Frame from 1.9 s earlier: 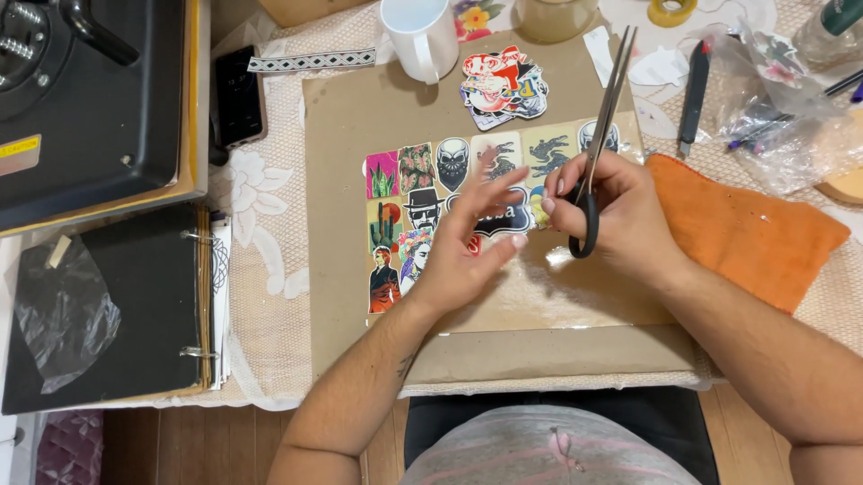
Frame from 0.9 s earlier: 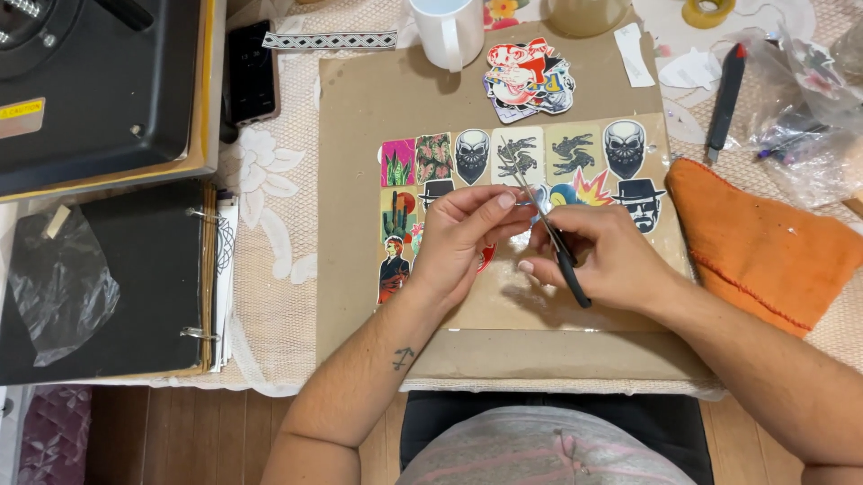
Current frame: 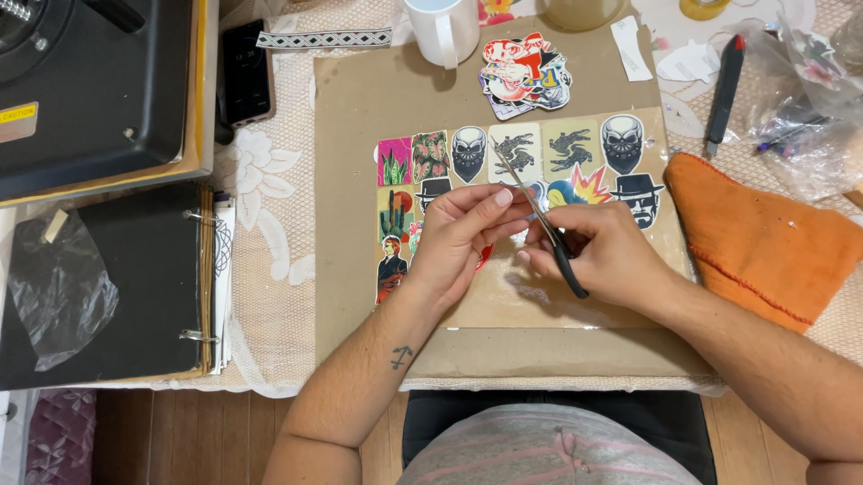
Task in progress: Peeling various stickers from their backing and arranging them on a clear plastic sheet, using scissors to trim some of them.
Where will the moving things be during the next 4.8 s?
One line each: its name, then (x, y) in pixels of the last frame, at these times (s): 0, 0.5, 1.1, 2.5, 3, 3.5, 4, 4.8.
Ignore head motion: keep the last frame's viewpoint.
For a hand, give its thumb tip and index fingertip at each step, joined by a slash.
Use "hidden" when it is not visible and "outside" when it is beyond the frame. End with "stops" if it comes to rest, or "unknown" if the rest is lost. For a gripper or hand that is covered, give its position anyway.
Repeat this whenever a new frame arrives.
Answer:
black-handled scissors: (542, 218) (529, 212) (674, 135) hidden (714, 148) stops
red and white man sticker: (512, 57) (512, 57) (512, 57) (521, 51) (586, 247) (577, 277) (578, 276) (548, 225)
left hand: (507, 195)/(514, 189) (516, 206)/(515, 183) (450, 185)/(443, 160) (409, 171)/(375, 135) (535, 257)/(502, 294) (528, 315)/(533, 325) (535, 301)/(535, 294) (513, 247)/(416, 158)
right hand: (524, 254)/(528, 242) (531, 240)/(540, 220) (676, 176)/(685, 120) (540, 41)/(549, 32) (623, 226)/(609, 226) (587, 248)/(582, 264) (588, 247)/(587, 266) (562, 232)/(567, 177)

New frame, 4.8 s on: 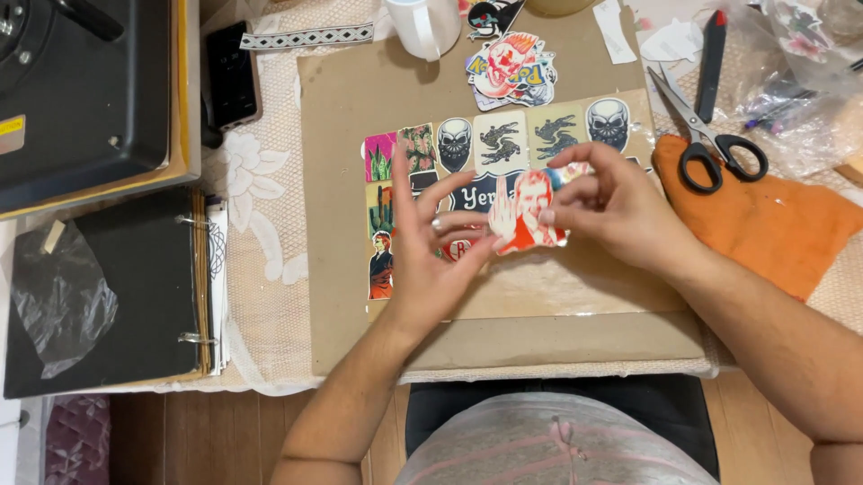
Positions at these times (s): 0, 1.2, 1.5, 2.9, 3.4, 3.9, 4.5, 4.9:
red and white man sticker: (529, 216) (507, 228) stops
black hooded figure sticker: (494, 16) (494, 16) (494, 16) hidden hidden (504, 68) (493, 250) (504, 287)
left hand: (496, 240)/(393, 154) (511, 326)/(470, 238) (512, 325)/(475, 237) (387, 167)/(360, 135) (396, 174)/(369, 141) (435, 196)/(396, 169) (471, 272)/(490, 273) (478, 284)/(502, 290)
right hand: (546, 222)/(549, 167) (529, 236)/(535, 201) (529, 237)/(538, 203) unknown

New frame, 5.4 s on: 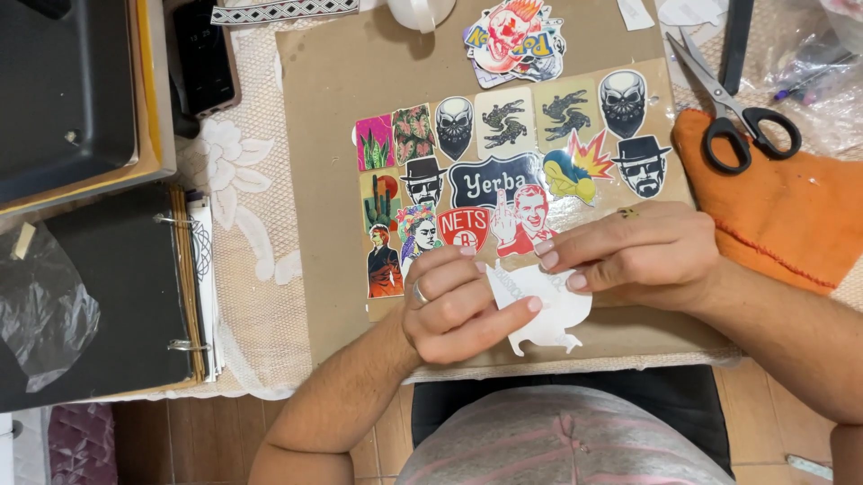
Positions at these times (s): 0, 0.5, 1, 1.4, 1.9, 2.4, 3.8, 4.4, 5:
black hooded figure sticker: (539, 306) (537, 299) (595, 202) (590, 209) (594, 211) (585, 219) stops
clear tape strip: hidden hidden hidden hidden hidden hidden hidden outside (564, 35)
left hand: (510, 294)/(537, 299) (508, 272)/(515, 252) (563, 283)/(556, 271) (575, 296)/(570, 260) (586, 314)/(588, 223) (613, 304)/(594, 223) outside outside (472, 68)/(471, 53)
right hand: (565, 288)/(575, 279) (587, 291)/(565, 276) (613, 185)/(595, 150) (603, 194)/(592, 155) (600, 199)/(596, 154) (643, 96)/(668, 78) outside/(414, 25) outside/(425, 42) (671, 15)/outside

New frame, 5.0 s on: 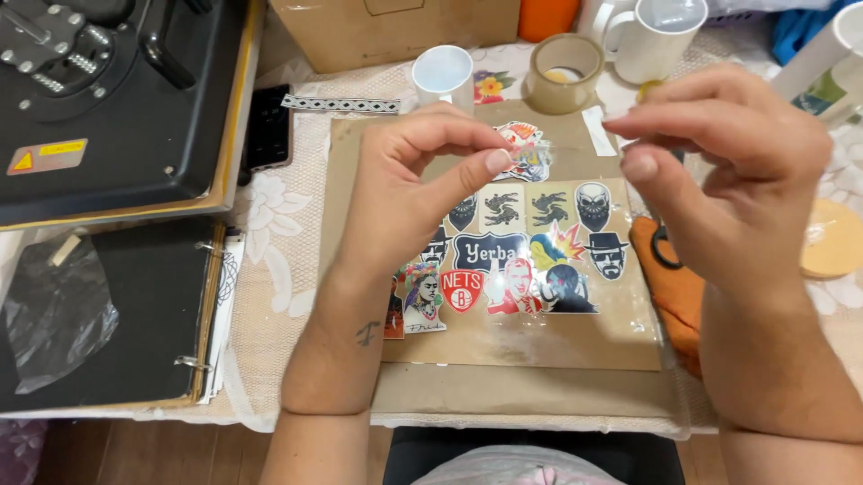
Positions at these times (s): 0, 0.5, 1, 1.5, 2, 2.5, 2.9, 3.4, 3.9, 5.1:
clear tape strip: (560, 145) (555, 155) (570, 146) (568, 164) (570, 177) (555, 197) (560, 186) (574, 164) (560, 166) (578, 167)
left hand: (507, 155)/(506, 147) (521, 160)/(522, 152) (490, 141)/(516, 149) (510, 164)/(533, 173) (533, 194)/(534, 205) (540, 206)/(544, 213) (535, 201)/(543, 206) (540, 171)/(507, 83) (534, 167)/(531, 137) (565, 196)/(556, 129)
right hand: (617, 144)/(618, 120) (583, 139)/(598, 137) (619, 143)/(621, 136) (614, 165)/(605, 166) (612, 152)/(606, 153) (631, 134)/(595, 125) (591, 180)/(587, 173) (592, 179)/(615, 146) (575, 160)/(596, 157) (590, 174)/(611, 152)

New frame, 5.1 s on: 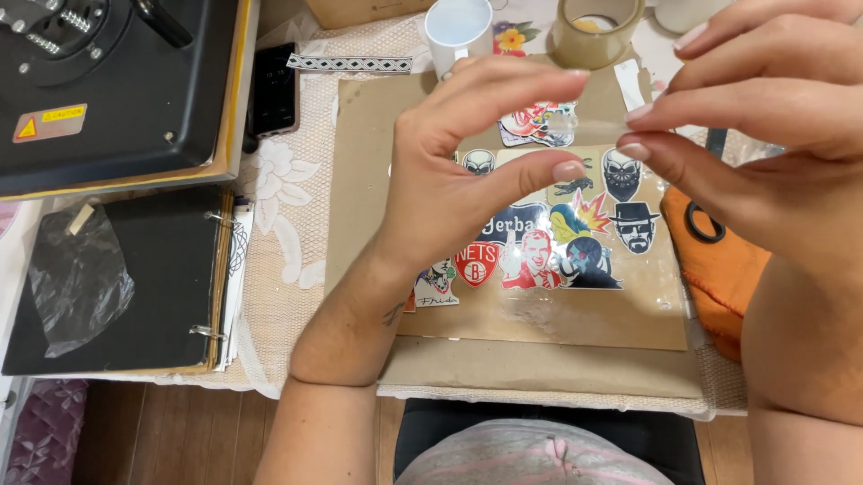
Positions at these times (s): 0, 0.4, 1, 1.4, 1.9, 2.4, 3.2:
black-handled scissors: (704, 216) (704, 216) (704, 216) (704, 216) (704, 188) (768, 233) (646, 227)
clear tape strip: (603, 132) (598, 131) (593, 126) (589, 118) (599, 141) (634, 150) (658, 167)
left hand: (586, 166)/(579, 85) (576, 147)/(573, 123) (567, 127)/(581, 119) (545, 121)/(553, 106) (571, 146)/(568, 128) (597, 151)/(596, 142) (621, 180)/(623, 165)
right hand: (616, 140)/(642, 114) (610, 133)/(632, 110) (609, 121)/(623, 116) (728, 104)/(720, 83) (707, 218)/(710, 185) (687, 280)/(724, 245) (590, 244)/(608, 240)

